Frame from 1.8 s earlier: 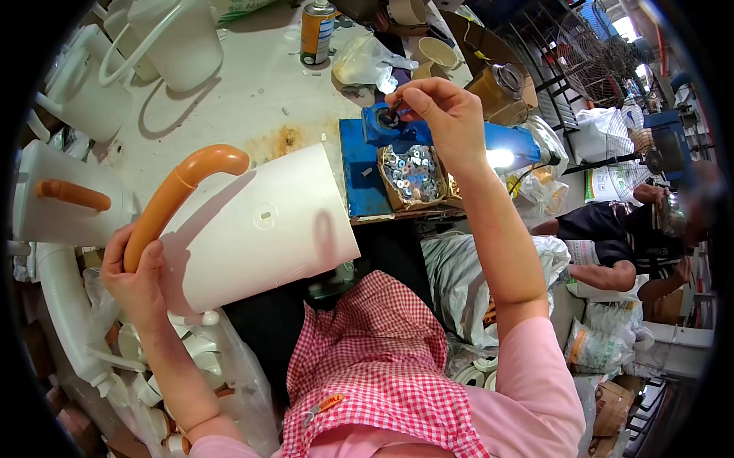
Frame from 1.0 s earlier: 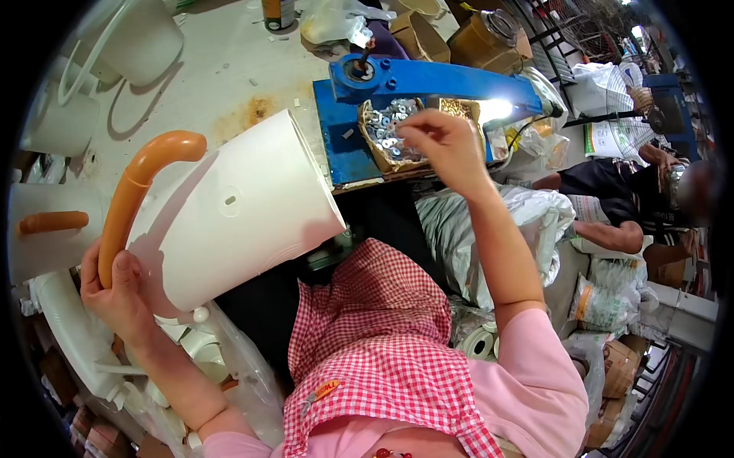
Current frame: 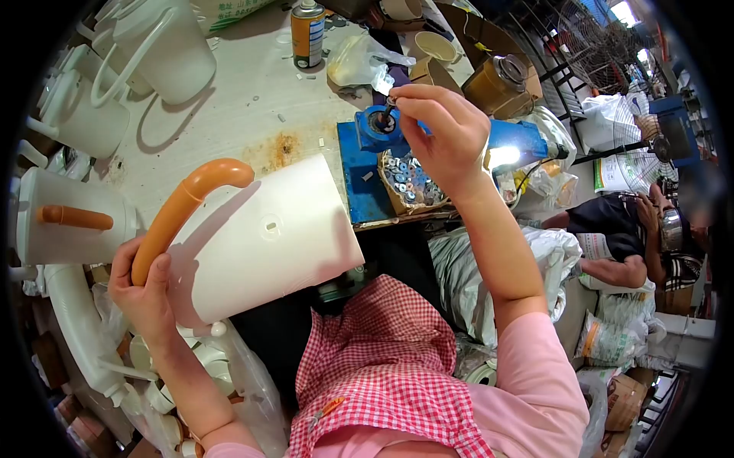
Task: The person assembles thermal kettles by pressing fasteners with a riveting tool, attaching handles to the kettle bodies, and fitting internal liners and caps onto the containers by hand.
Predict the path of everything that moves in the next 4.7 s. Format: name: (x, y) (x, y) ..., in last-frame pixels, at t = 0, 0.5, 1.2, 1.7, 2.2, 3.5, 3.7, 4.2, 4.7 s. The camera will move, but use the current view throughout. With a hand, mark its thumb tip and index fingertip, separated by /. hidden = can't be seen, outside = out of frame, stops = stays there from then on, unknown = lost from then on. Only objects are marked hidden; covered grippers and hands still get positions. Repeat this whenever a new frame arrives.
white kettle body with orange handle: (258, 243) (272, 178) (354, 121) (360, 137) (384, 147) (390, 141) (388, 146) (289, 239) (433, 345)
left hand: (164, 253)/(150, 241) (146, 170)/(130, 162) (268, 58)/(245, 51) (381, 51)/(359, 52) (402, 86)/(375, 79) (395, 98)/(374, 87) (378, 92)/(364, 84) (243, 178)/(251, 152) (458, 329)/(446, 314)
right hand: (404, 107)/(407, 104) (367, 175)/(345, 159) (436, 119)/(411, 111) (427, 120)/(402, 114) (434, 121)/(407, 111) (426, 120)/(403, 119) (404, 121)/(390, 123) (539, 320)/(546, 315) (523, 442)/(530, 447)

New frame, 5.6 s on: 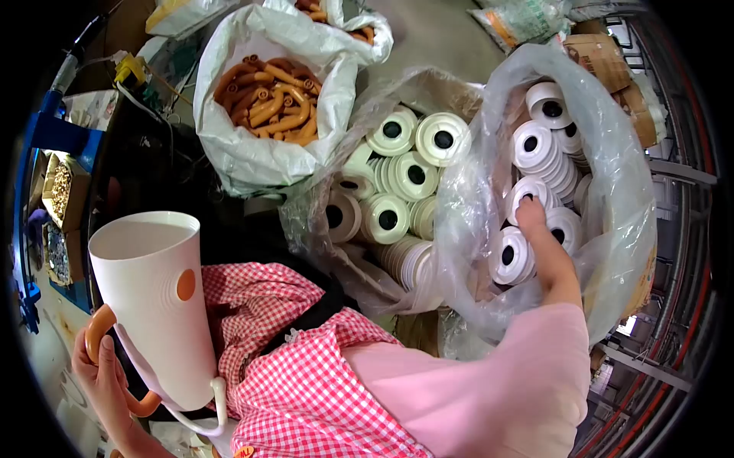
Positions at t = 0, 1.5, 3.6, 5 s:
white kettle body with orange handle: (158, 315) (105, 409) hidden hidden
white round base cap: (529, 200) (82, 310) hidden hidden
left hand: (101, 331)/(100, 321) (173, 425)/(141, 414) (103, 440)/(102, 442) unknown
right hand: (521, 214)/(521, 211) (77, 251)/(83, 236) (97, 319)/(82, 278) (113, 346)/(119, 339)

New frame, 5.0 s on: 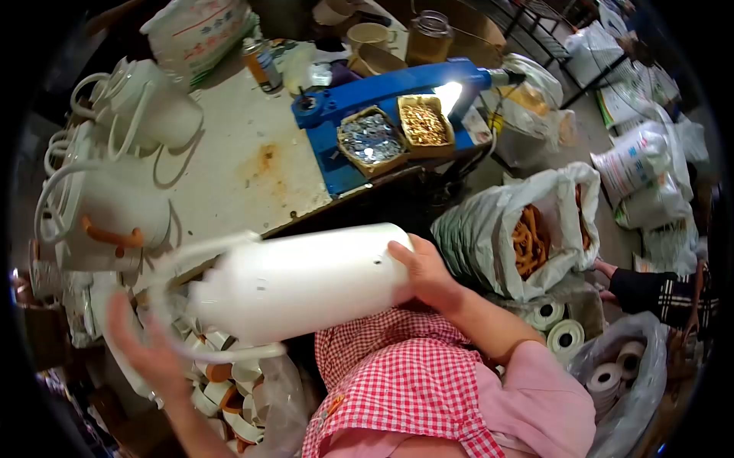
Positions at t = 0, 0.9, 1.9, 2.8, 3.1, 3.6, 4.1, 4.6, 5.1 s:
white kettle body: (304, 284) (336, 274) (322, 268) (331, 268) (331, 267) (325, 263) (324, 263) (244, 257) (270, 110)
small metal washer: hidden hidden hidden hidden (359, 135) (359, 122) (296, 84) hidden hidden
small brass rivet: hidden (408, 110) (292, 89) (292, 87) (292, 87) (292, 87) (292, 87) (292, 87) hidden
left hand: (151, 314)/(122, 295) (253, 287)/(244, 267) (252, 281)/(242, 263) (250, 277)/(246, 262) (246, 276)/(244, 259) (247, 272)/(245, 257) (246, 271)/(245, 256) (150, 314)/(158, 300) (163, 155)/(177, 147)
right hand: (388, 244)/(380, 244) (416, 111)/(416, 106) (300, 80)/(297, 80) (360, 144)/(361, 139) (365, 137)/(364, 134) (364, 124)/(361, 117) (307, 85)/(308, 84) (322, 192)/(317, 190) (345, 64)/(354, 53)

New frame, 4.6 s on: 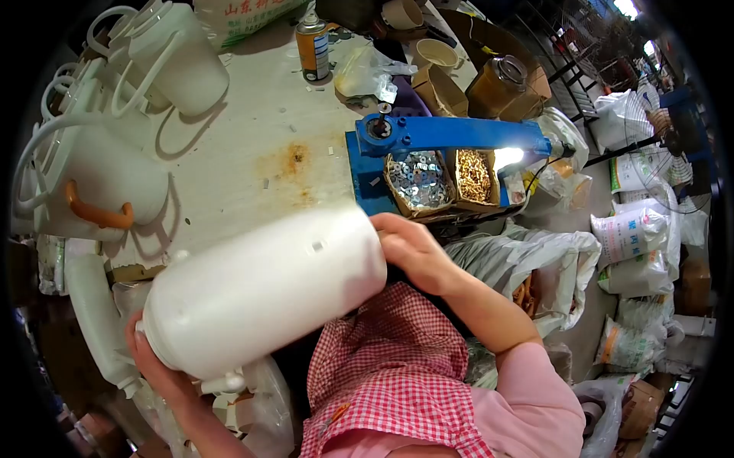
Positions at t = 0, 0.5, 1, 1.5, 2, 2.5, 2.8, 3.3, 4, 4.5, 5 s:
white kettle body: (266, 292) (346, 131) (417, 133) (418, 132) (425, 133) (421, 143) (440, 145) (414, 120) (412, 124) (411, 124) (453, 141)
orange curved handle: hidden hidden hidden hidden hidden hidden hidden hidden hidden (559, 293) (561, 277)
left hand: (139, 331)/(147, 310) (179, 142)/(199, 132) (286, 126)/(296, 117) (291, 125)/(302, 116) (298, 125)/(309, 116) (297, 127)/(286, 107) (389, 113)/(382, 81) (387, 106)/(376, 81) (383, 101)/(370, 78) (379, 99)/(365, 76) (398, 119)/(388, 83)
right hand: (375, 241)/(361, 229) (460, 114)/(460, 95) (516, 141)/(516, 120) (516, 140)/(515, 120) (518, 138)/(517, 119) (514, 141)/(512, 122) (519, 211)/(533, 210) (522, 271)/(529, 268) (514, 268)/(514, 263) (553, 287)/(556, 291) (553, 271)/(562, 252)

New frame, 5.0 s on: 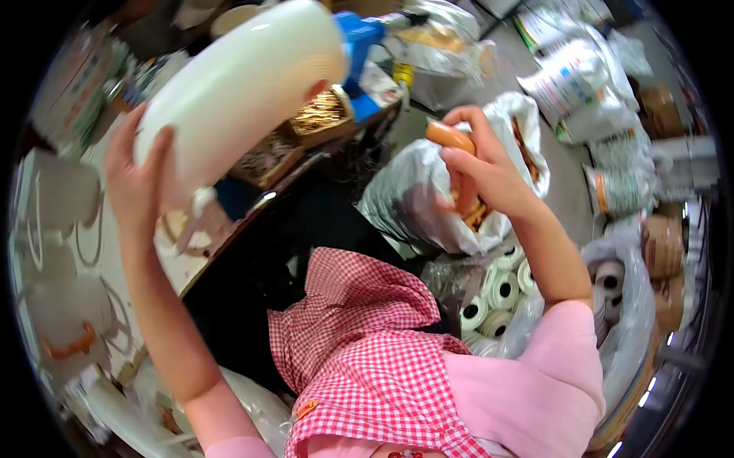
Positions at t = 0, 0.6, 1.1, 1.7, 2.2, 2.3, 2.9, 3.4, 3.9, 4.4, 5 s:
white kettle body: (235, 97) (178, 132) (177, 130) (185, 156) (190, 166) (191, 163) (180, 151) (190, 139) (217, 102) (164, 190) (141, 264)
orange curved handle: (461, 155) (433, 291) (349, 267) (181, 97) (161, 100) (152, 95) (130, 109) (121, 105) (182, 29) (81, 147) (78, 274)
left hand: (161, 128)/(143, 106) (165, 134)/(136, 119) (161, 141)/(137, 121) (160, 147)/(140, 123) (161, 147)/(142, 125) (162, 147)/(143, 124) (163, 143)/(138, 127) (165, 147)/(136, 123) (158, 44)/(150, 67) (59, 176)/(66, 189) (80, 319)/(83, 318)
right hand: (443, 153)/(446, 125) (441, 308)/(422, 287) (346, 283)/(334, 254) (131, 112)/(157, 100) (131, 125)/(153, 101) (136, 126)/(145, 99) (133, 140)/(138, 105) (117, 120)/(111, 89) (297, 18)/(301, 21) (327, 98)/(328, 97) (261, 102)/(267, 100)

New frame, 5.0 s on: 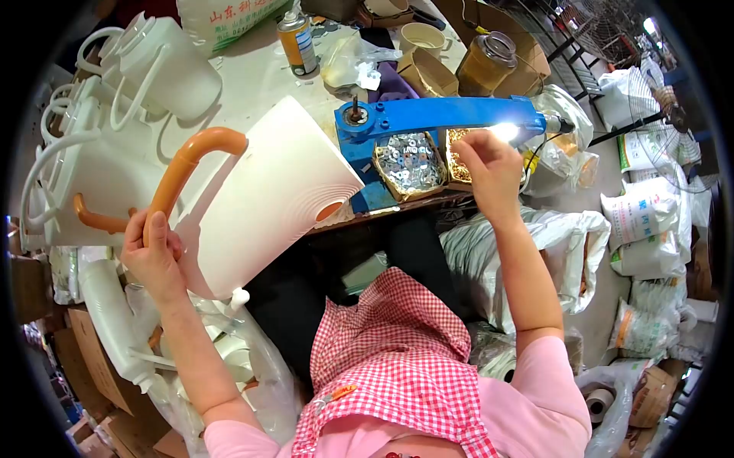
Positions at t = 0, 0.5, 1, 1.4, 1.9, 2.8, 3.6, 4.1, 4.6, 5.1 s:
white kettle body: (262, 200) (270, 210) (274, 215) (278, 215) (274, 209) (272, 165) (320, 130) (336, 135) (353, 134) (361, 136)
orange curved handle: (181, 166) (200, 184) (198, 179) (204, 181) (202, 176) (196, 128) (278, 80) (301, 60) (320, 70) (323, 69)
small brass rivet: (455, 143) (354, 93) (358, 94) (358, 94) (358, 94) hidden hidden hidden hidden hidden
left hand: (158, 209)/(158, 209) (175, 223)/(169, 218) (170, 226)/(166, 221) (174, 228)/(171, 222) (172, 220)/(169, 216) (168, 175)/(157, 172) (245, 101)/(225, 99) (337, 67)/(318, 68) (353, 81)/(327, 79) (349, 76)/(328, 81)
right hand: (456, 141)/(458, 141) (353, 90)/(355, 74) (397, 136)/(402, 128) (399, 157)/(400, 152) (385, 102)/(381, 94) (340, 142)/(337, 130) (399, 122)/(389, 114) (399, 117)/(382, 116) (396, 120)/(382, 121) (396, 122)/(383, 123)

